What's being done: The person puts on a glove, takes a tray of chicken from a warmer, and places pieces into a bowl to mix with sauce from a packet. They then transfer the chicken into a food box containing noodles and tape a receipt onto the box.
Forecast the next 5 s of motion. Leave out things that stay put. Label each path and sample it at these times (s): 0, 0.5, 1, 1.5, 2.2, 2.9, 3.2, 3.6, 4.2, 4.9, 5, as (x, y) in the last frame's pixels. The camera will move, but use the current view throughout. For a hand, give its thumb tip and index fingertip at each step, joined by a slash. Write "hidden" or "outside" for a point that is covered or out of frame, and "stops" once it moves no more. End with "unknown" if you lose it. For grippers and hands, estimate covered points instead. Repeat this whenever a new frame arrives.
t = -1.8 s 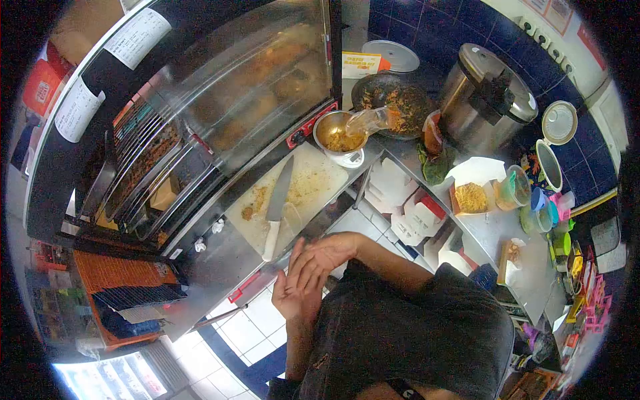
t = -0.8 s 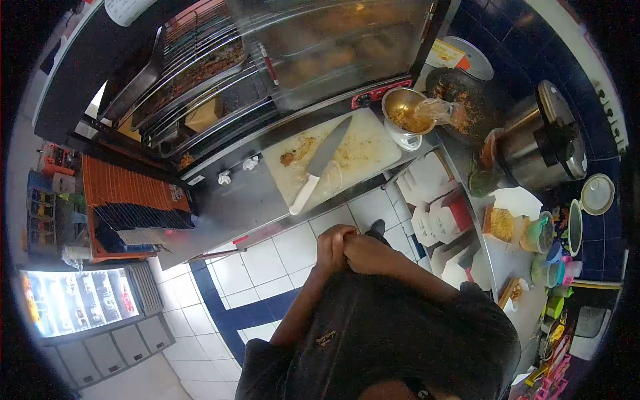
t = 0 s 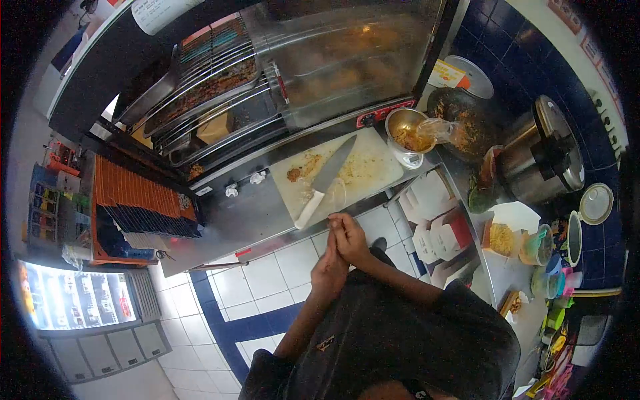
steel tray of dark food: (147, 87) (147, 87) (147, 87) (147, 87) (147, 87) (147, 87) (147, 87) (147, 87) (147, 87) (164, 83) (174, 76)
left hand: (326, 244)/(341, 224) (340, 249)/(351, 232) (336, 237)/(327, 219) (317, 229)/(346, 222) (345, 245)/(339, 223) (327, 253)/(322, 243) (322, 257)/(322, 257) (331, 252)/(327, 238) (167, 137)/(157, 136) (139, 91)/(122, 111) (151, 84)/(130, 104)
right hand: (331, 225)/(330, 218) (333, 245)/(317, 252) (330, 244)/(330, 238) (323, 240)/(321, 248) (321, 249)/(308, 250) (341, 250)/(337, 239) (339, 252)/(337, 254) (329, 247)/(327, 235) (344, 231)/(338, 222) (357, 250)/(353, 240) (353, 249)/(349, 239)

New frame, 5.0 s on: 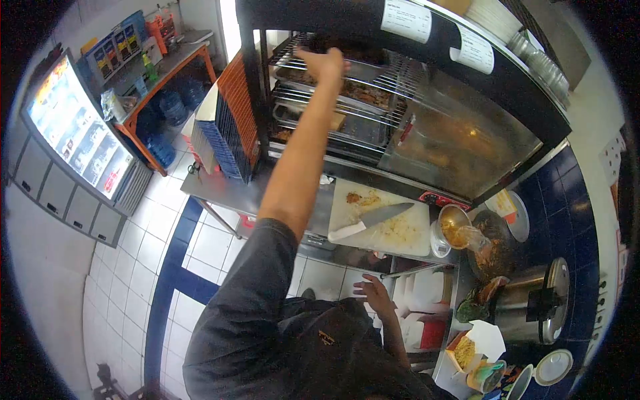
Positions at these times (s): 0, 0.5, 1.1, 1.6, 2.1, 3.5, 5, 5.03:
steel tray of dark food: (345, 60) (397, 70) stops
left hand: (334, 51)/(302, 46) (390, 69)/(362, 57) (379, 70)/(362, 56) (365, 194)/(376, 191) (355, 202)/(368, 201) (389, 257)/(389, 250) (310, 48)/(314, 50) (309, 49)/(313, 51)
right hand: (362, 282)/(363, 273) (359, 285)/(358, 276) (351, 286)/(352, 276) (351, 289)/(351, 281) (349, 283)/(348, 277) (398, 253)/(388, 245) (409, 242)/(417, 234) (416, 248)/(425, 241)

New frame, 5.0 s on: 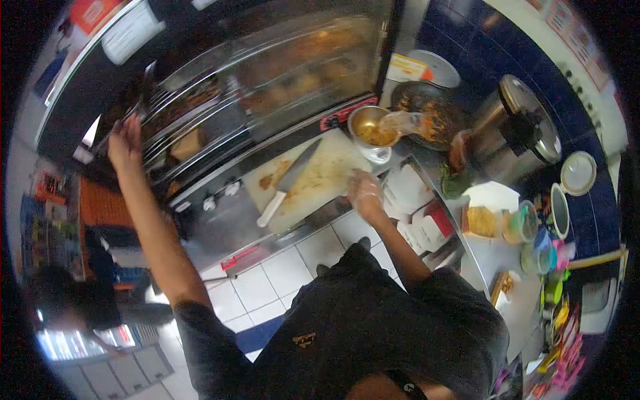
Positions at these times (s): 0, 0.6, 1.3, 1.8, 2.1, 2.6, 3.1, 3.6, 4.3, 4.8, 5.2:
steel tray of golden fried chicken: (128, 105) (125, 114) (106, 153) (109, 183) (111, 187) (114, 185) (113, 185) (114, 185) (128, 173) (118, 182) (115, 190)
fried chicken pieces: hidden hidden hidden hidden hidden hidden (102, 158) (107, 155) (364, 107) (359, 114) (354, 123)
left hand: (118, 120)/(124, 115) (119, 125)/(128, 119) (117, 160)/(124, 161) (139, 209)/(144, 201) (144, 212)/(148, 206) (147, 215)/(150, 206) (147, 214)/(152, 208) (147, 214)/(149, 205) (152, 220)/(147, 207) (146, 222)/(146, 212) (144, 224)/(144, 212)
right hand: (348, 180)/(352, 167) (388, 166)/(389, 160) (384, 169)/(384, 162) (133, 139)/(127, 130) (131, 132)/(136, 118) (106, 154)/(114, 125) (109, 143)/(115, 128) (114, 146)/(119, 132) (350, 94)/(357, 88) (158, 125)/(154, 117) (137, 126)/(131, 112)

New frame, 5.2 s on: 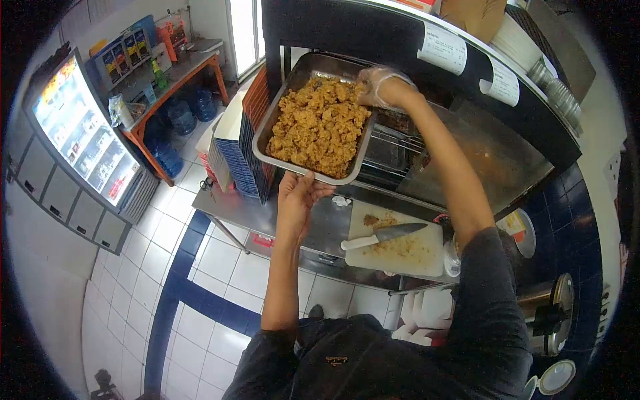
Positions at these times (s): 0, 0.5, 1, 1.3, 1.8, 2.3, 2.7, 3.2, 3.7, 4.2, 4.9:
steel tray of golden fried chicken: (317, 120) (333, 126) (335, 123) (334, 124) (324, 124) (322, 121) (318, 122) (317, 123) (316, 122) (317, 122) (333, 127)
fried chicken piece: (359, 92) (457, 190) (470, 245) hidden hidden hidden hidden hidden hidden hidden hidden
fried chicken pieces: hidden hidden hidden hidden hidden hidden hidden hidden (351, 86) (349, 88) (408, 119)
left hand: (310, 169)/(316, 160) (307, 174)/(308, 162) (304, 175)/(306, 162) (306, 175)/(305, 161) (295, 173)/(299, 166) (304, 177)/(306, 166) stops
right hand: (363, 98)/(363, 82) (462, 188)/(470, 181) (479, 239)/(484, 238) (450, 174)/(455, 166) (343, 113)/(346, 101) (375, 84)/(368, 76) (362, 96)/(360, 94) (370, 103)/(354, 89) (365, 90)/(363, 83) (361, 94)/(361, 90) (416, 125)/(419, 118)

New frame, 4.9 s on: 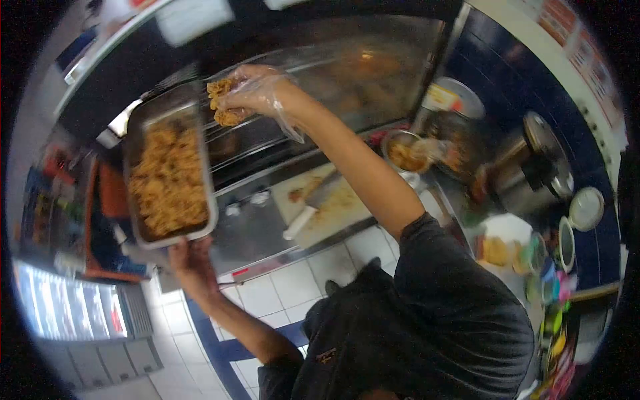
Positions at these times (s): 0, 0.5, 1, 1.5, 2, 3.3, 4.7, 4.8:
steel tray of golden fried chicken: (170, 170) (172, 165) (174, 168) (172, 165) (161, 174) (155, 173) (160, 160) (165, 150)
fried chicken pieces: (223, 102) (409, 139) (417, 157) (417, 157) hidden hidden hidden hidden
thin fried chicken strip: hidden hidden hidden hidden hidden (143, 125) (211, 95) (283, 82)
left hand: (182, 238)/(178, 224) (177, 239)/(180, 229) (174, 237)/(179, 228) (175, 237)/(179, 226) (178, 232)/(178, 220) (189, 231)/(185, 218) (179, 217)/(174, 203) (179, 208)/(174, 194)
right hand: (230, 103)/(237, 89) (410, 130)/(415, 123) (424, 110)/(424, 97) (421, 112)/(424, 102) (241, 107)/(241, 98) (143, 125)/(149, 113) (217, 89)/(228, 83) (290, 75)/(298, 73)

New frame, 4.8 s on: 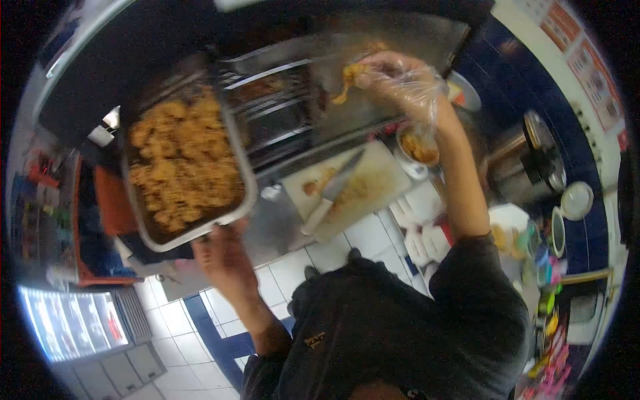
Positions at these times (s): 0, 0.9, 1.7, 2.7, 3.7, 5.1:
steel tray of golden fried chicken: (185, 155) (166, 104) (167, 95) (167, 95) (167, 95) hidden
left hand: (214, 228)/(201, 209) (158, 128)/(170, 117) (361, 199)/(361, 187) (367, 206)/(363, 209) (327, 216)/(316, 205) (458, 146)/(453, 143)
right hand: (362, 76)/(362, 72) (434, 147)/(407, 155) (395, 191)/(373, 201) (402, 193)/(381, 198) (406, 190)/(382, 195) (447, 138)/(441, 136)

